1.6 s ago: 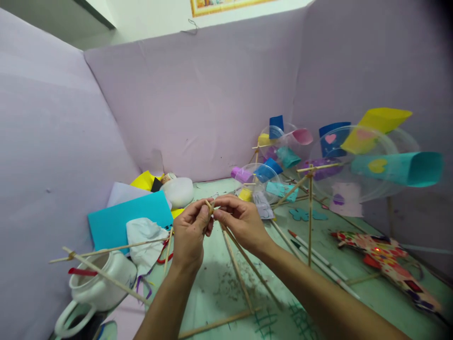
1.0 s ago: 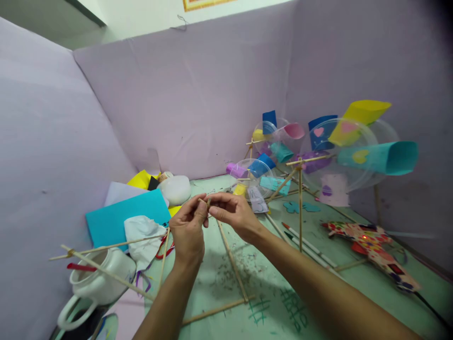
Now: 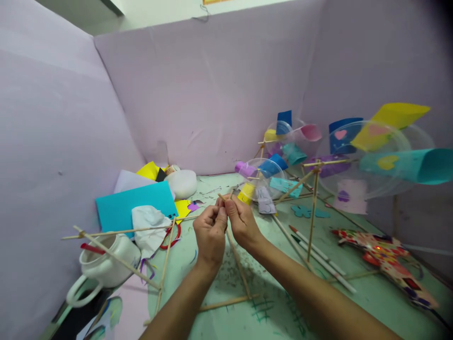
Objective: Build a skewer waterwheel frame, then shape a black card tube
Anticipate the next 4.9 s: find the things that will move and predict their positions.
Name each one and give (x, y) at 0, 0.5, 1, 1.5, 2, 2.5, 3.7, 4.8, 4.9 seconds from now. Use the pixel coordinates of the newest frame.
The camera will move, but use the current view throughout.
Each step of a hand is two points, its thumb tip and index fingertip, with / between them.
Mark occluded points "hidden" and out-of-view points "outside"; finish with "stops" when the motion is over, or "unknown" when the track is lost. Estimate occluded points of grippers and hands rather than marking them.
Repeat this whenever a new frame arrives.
crossed pair of tied wooden skewers: (229, 225) (224, 214) (228, 221) (229, 219) (225, 209) (223, 212) (216, 217) (215, 206) (216, 206)
left hand: (226, 207)/(227, 216) (223, 204)/(224, 216) (225, 204)/(225, 216) (225, 204)/(224, 219) (225, 201)/(223, 214) (223, 204)/(224, 219) (215, 242)/(211, 252) (229, 226)/(226, 227) (229, 226)/(227, 227)
right hand: (225, 200)/(220, 211) (220, 190)/(216, 194) (225, 200)/(218, 207) (225, 198)/(218, 206) (227, 191)/(219, 193) (222, 203)/(219, 200) (228, 215)/(224, 214) (220, 194)/(218, 201) (220, 195)/(220, 202)

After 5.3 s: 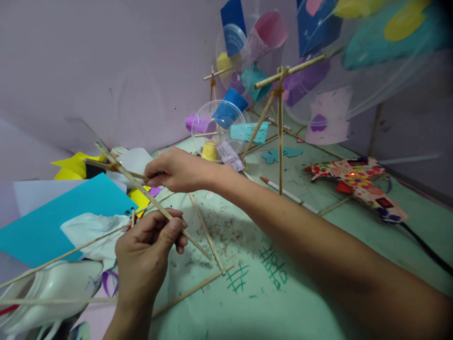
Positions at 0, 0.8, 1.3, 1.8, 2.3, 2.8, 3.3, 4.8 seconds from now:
crossed pair of tied wooden skewers: (150, 198) (159, 200) (156, 201) (156, 202) (169, 208) (174, 209) (167, 219) (157, 206)
left hand: (180, 217)/(179, 218) (191, 219)/(192, 223) (189, 221)/(192, 225) (190, 222)/(192, 226) (191, 222)/(193, 230) (191, 221)/(193, 231) (190, 229)/(191, 237) (142, 228)/(151, 214)
right hand: (152, 184)/(156, 191) (164, 190)/(166, 195) (172, 189)/(174, 196) (174, 190)/(176, 196) (170, 193)/(169, 195) (181, 192)/(174, 195) (119, 177)/(131, 190) (89, 142)/(99, 179)

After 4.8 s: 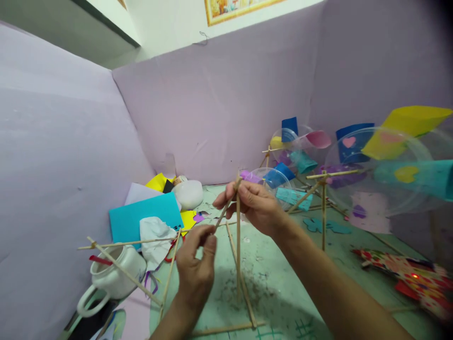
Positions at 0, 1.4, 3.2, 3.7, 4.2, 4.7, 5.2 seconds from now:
crossed pair of tied wooden skewers: (238, 227) (229, 237) (177, 208) (193, 237) (209, 228) (216, 226) (215, 230)
floral patterned hot glue gun: (414, 281) (414, 281) outside (372, 268) (253, 223) (248, 225) (246, 225)
left hand: (217, 238)/(220, 231) (229, 251)/(231, 266) (172, 197)/(170, 192) (204, 206)/(200, 208) (211, 202)/(209, 206) (217, 202)/(216, 206) (219, 202)/(217, 207)
right hand: (234, 189)/(223, 203) (231, 207)/(223, 210) (449, 300)/outside (342, 290)/(342, 296) (249, 235)/(250, 232) (245, 239)/(243, 229) (243, 240)/(242, 233)

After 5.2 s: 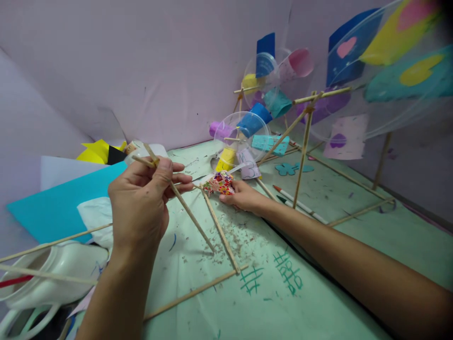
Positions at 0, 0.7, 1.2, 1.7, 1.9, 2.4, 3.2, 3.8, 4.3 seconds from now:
crossed pair of tied wooden skewers: (178, 196) (176, 194) (180, 195) (182, 194) (184, 194) (193, 195) (192, 194) (195, 194) (197, 194)
floral patterned hot glue gun: (220, 184) (219, 185) (220, 184) (223, 182) (236, 190) (265, 237) stops
left hand: (176, 156)/(176, 165) (174, 156)/(174, 165) (177, 158)/(177, 165) (181, 158)/(180, 166) (181, 156)/(181, 166) (187, 151)/(185, 162) (183, 151)/(183, 159) (187, 149)/(186, 160) (190, 149)/(189, 161)
right hand: (219, 199)/(217, 193) (219, 199)/(214, 191) (219, 199)/(215, 192) (221, 197)/(218, 190) (233, 207)/(230, 201) (270, 261)/(252, 249) (270, 264)/(253, 256) (272, 262)/(268, 260) (272, 263)/(260, 257)

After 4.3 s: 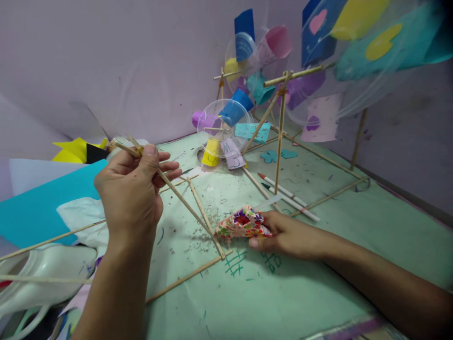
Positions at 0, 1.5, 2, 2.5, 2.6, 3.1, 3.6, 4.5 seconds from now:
crossed pair of tied wooden skewers: (171, 187) (174, 184) (173, 194) (185, 189) (186, 190) (192, 180) stops
crossed pair of tied wooden skewers: (44, 274) (44, 274) (44, 274) (44, 274) (44, 274) (44, 274) (12, 293) (39, 249)
floral patterned hot glue gun: (244, 224) (308, 166) (302, 171) (295, 176) stops
left hand: (157, 141)/(160, 153) (168, 143)/(164, 152) (161, 143)/(164, 154) (169, 147)/(169, 147) (159, 155)/(157, 149) outside (13, 275)/outside (61, 216)/(59, 213)
right hand: (251, 247)/(241, 242) (311, 166)/(314, 169) (263, 181)/(258, 185) (176, 177)/(175, 182) (178, 175)/(175, 181) (174, 177)/(176, 182) stops

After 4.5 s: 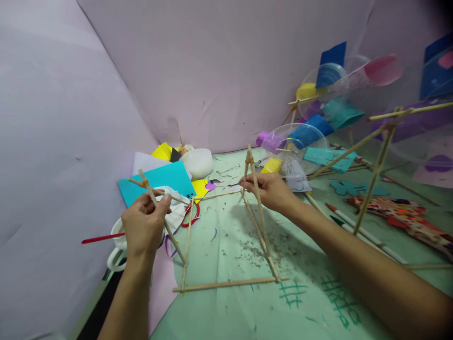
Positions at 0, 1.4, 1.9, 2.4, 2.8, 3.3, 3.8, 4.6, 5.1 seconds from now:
crossed pair of tied wooden skewers: (257, 191) (262, 192) (262, 191) (260, 192) (260, 191) (260, 192) (261, 192) (271, 191) (246, 200)
right hand: (242, 184)/(241, 190) (243, 185)/(241, 187) (243, 185)/(241, 189) (242, 186)/(239, 189) (242, 186)/(240, 188) (242, 186)/(240, 189) (243, 186)/(239, 187) (251, 186)/(242, 178) (240, 189)/(234, 179)

